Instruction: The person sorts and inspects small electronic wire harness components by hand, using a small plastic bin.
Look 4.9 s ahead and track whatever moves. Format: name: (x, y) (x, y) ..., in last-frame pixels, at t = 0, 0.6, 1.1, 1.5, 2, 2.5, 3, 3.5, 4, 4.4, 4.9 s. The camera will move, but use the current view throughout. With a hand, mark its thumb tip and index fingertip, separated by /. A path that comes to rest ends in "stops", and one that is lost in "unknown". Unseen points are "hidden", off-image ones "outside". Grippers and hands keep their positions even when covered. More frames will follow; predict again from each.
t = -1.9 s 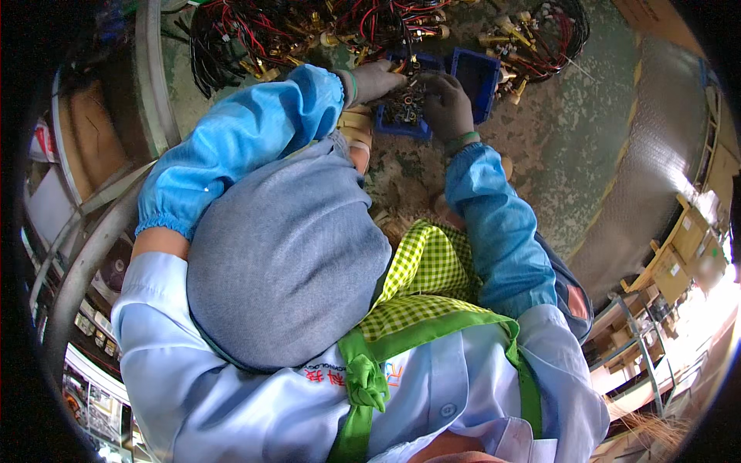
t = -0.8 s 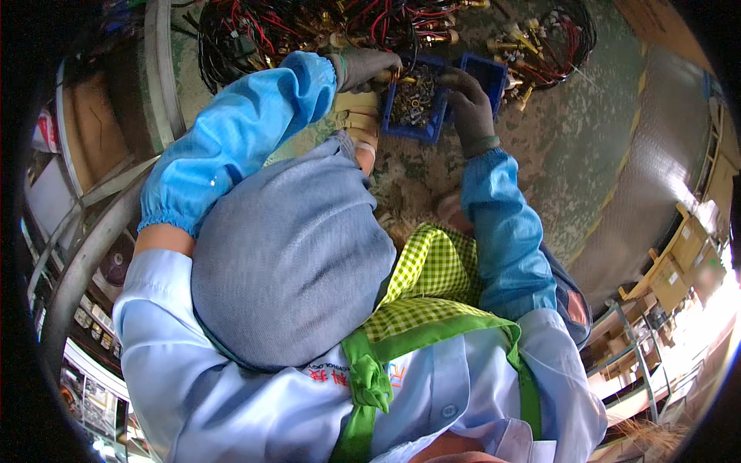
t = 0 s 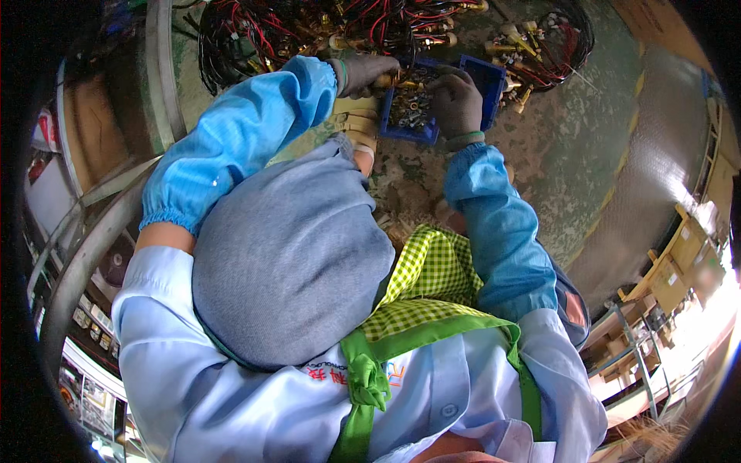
wire harness with brass fitting: (399, 81) (399, 81) (412, 79) (411, 78) (407, 80) (403, 82) (404, 83) (363, 59) hidden hidden hidden
wire harness with brass fitting: hidden hidden hidden hidden hidden hidden hidden hidden (418, 48) (407, 62) (402, 78)
left hand: (401, 74)/(397, 70) (401, 74)/(398, 81) (417, 73)/(423, 66) (411, 67)/(400, 75) (414, 62)/(405, 65) (413, 66)/(394, 77) (418, 70)/(403, 74) (359, 53)/(338, 43) (364, 74)/(338, 71) (418, 75)/(414, 57) (399, 88)/(407, 65)
right hand: (439, 88)/(434, 82) (440, 90)/(432, 85) (431, 72)/(429, 79) (449, 75)/(441, 69) (430, 78)/(429, 75) (435, 94)/(427, 84) (420, 81)/(415, 77) (471, 94)/(481, 78) (435, 45)/(453, 19) (395, 106)/(412, 76) (431, 98)/(425, 73)

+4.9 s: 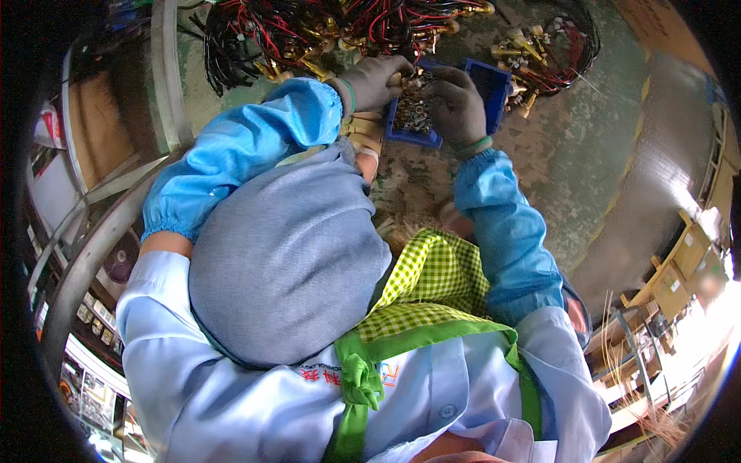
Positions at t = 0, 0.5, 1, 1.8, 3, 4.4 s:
wire harness with brass fitting: (405, 80) (410, 74) (417, 78) (407, 82) (405, 83) (354, 67)
left hand: (403, 91)/(410, 67) (399, 89)/(409, 66) (395, 83)/(414, 69) (401, 60)/(405, 72) (403, 60)/(404, 72) (329, 70)/(337, 48)
right hand: (434, 100)/(428, 76) (431, 93)/(424, 79) (425, 101)/(426, 84) (452, 91)/(448, 79) (446, 91)/(438, 88) (386, 166)/(379, 152)

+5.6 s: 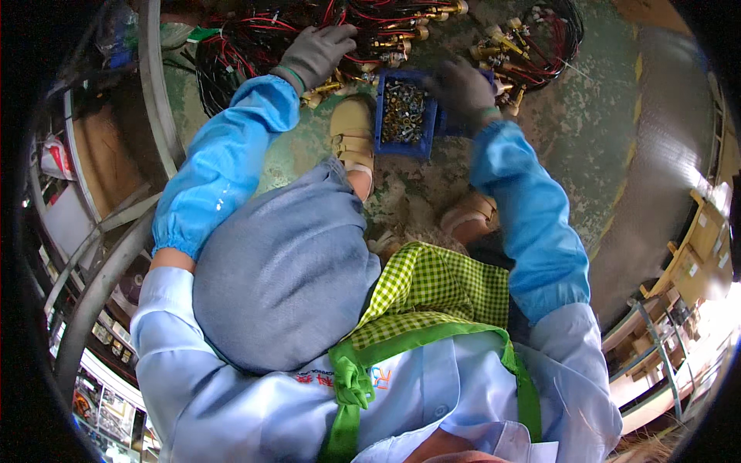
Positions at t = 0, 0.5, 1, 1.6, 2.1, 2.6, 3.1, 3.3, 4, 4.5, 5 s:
wire harness with brass fitting: hidden (406, 49) (376, 67) (372, 81) (391, 78) (397, 84) (396, 86) (396, 90) (399, 94) stops
left hand: (331, 52)/(349, 40) (373, 71)/(372, 54) (391, 80)/(401, 85) (386, 101)/(391, 95) (388, 101)/(386, 81) (399, 105)/(392, 88) (398, 108)/(392, 90) (400, 111)/(392, 93) (381, 114)/(391, 89) (369, 117)/(386, 94) (373, 127)/(381, 101)
right hand: (434, 79)/(441, 66) (408, 57)/(410, 30) (404, 75)/(403, 69) (420, 73)/(413, 70) (422, 100)/(412, 84) (420, 111)/(411, 98) (419, 109)/(412, 95) (419, 112)/(411, 98) (412, 89)/(413, 77) (426, 98)/(415, 83) (421, 99)/(415, 84)

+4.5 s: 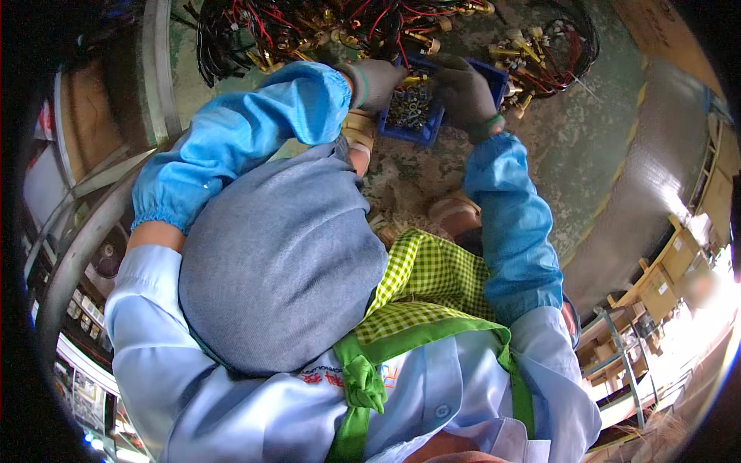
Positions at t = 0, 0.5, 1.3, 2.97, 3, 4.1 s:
left hand: (377, 95)/(396, 75) (379, 106)/(390, 80) (378, 102)/(386, 79) (312, 56)/(316, 39) (318, 59)/(316, 44) (405, 88)/(401, 76)
right hand: (440, 85)/(431, 69) (434, 85)/(430, 70) (443, 81)/(438, 66) (418, 62)/(424, 51) (417, 61)/(424, 51) (424, 101)/(418, 83)

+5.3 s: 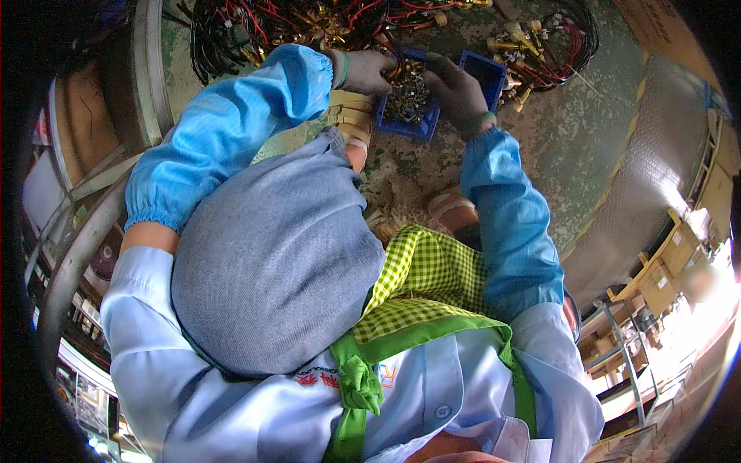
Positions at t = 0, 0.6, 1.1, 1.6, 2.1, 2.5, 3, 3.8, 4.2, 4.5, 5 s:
wire harness with brass fitting: (396, 79) (395, 82) (399, 79) (399, 77) (318, 45) hidden hidden hidden hidden hidden hidden
wire harness with brass fitting: hidden hidden hidden hidden hidden hidden (372, 40) (402, 76) stops
left hand: (393, 89)/(393, 62) (376, 90)/(388, 65) (379, 91)/(393, 69) (377, 91)/(388, 71) (303, 57)/(327, 34) (307, 27)/(307, 14) (358, 60)/(349, 49) (401, 102)/(398, 79) (399, 102)/(397, 80) (401, 102)/(403, 89) (407, 100)/(407, 83)
right hand: (428, 76)/(429, 59) (431, 78)/(425, 61) (433, 75)/(429, 62) (422, 68)/(424, 61) (480, 78)/(481, 76) (377, 55)/(387, 35) (369, 15)/(385, 12) (439, 97)/(432, 80) (425, 104)/(416, 87) (425, 103)/(420, 87) (422, 103)/(423, 83)

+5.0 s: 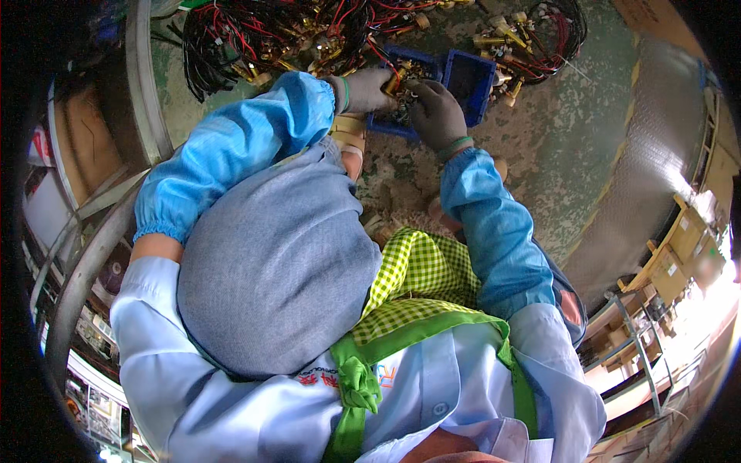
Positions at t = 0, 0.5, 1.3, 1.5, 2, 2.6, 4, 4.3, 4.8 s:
wire harness with brass fitting: hidden hidden hidden hidden hidden hidden hidden (409, 66) (394, 90)
left hand: (398, 103)/(398, 86) (384, 102)/(386, 83) (375, 106)/(381, 88) (370, 107)/(379, 82) (369, 107)/(374, 88) (373, 107)/(383, 78) (392, 88)/(398, 75) (411, 83)/(418, 88) (392, 100)/(394, 76)
right hand: (414, 105)/(413, 86) (424, 83)/(430, 67) (425, 83)/(417, 71) (422, 87)/(412, 77) (418, 87)/(409, 79) (396, 77)/(397, 77) (459, 9)/outside (418, 66)/(417, 61) (416, 82)/(414, 75)

